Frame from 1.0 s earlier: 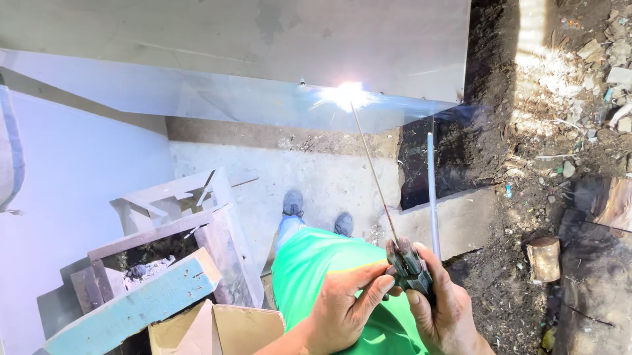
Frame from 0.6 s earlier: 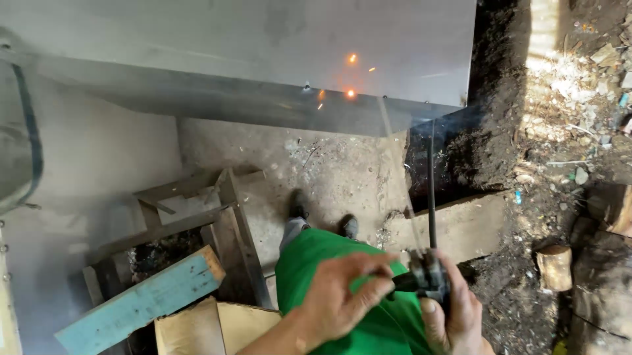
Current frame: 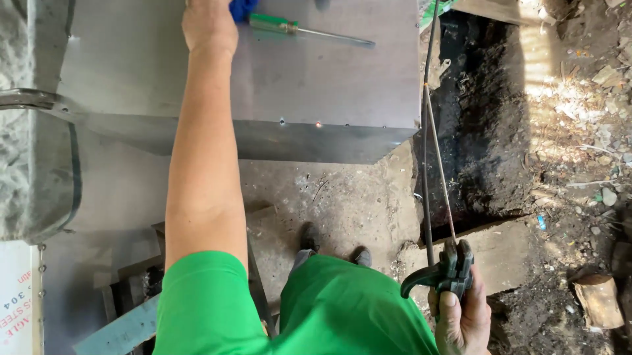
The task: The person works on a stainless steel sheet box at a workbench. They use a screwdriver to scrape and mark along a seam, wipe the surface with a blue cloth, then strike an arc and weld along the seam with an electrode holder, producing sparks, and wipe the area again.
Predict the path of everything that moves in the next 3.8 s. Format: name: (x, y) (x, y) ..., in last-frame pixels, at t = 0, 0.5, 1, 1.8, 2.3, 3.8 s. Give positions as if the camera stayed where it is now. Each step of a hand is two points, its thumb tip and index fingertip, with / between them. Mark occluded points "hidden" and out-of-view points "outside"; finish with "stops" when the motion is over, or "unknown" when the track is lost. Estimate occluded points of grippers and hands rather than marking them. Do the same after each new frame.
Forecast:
black electrode holder with welding rod: (451, 270) (446, 259) (454, 250) (424, 241) (420, 239) (370, 220)
blue cloth: (240, 8) (303, 105) (288, 103) (296, 105) (346, 108) (221, 69)
left hand: outside (309, 129)/(319, 121) (279, 129)/(297, 122) (296, 135)/(311, 119) (344, 130)/(354, 117) (145, 114)/(158, 115)
right hand: (447, 291)/(462, 255) (445, 279)/(447, 245) (453, 273)/(454, 240) (427, 263)/(428, 233) (419, 262)/(417, 236) (369, 243)/(369, 217)

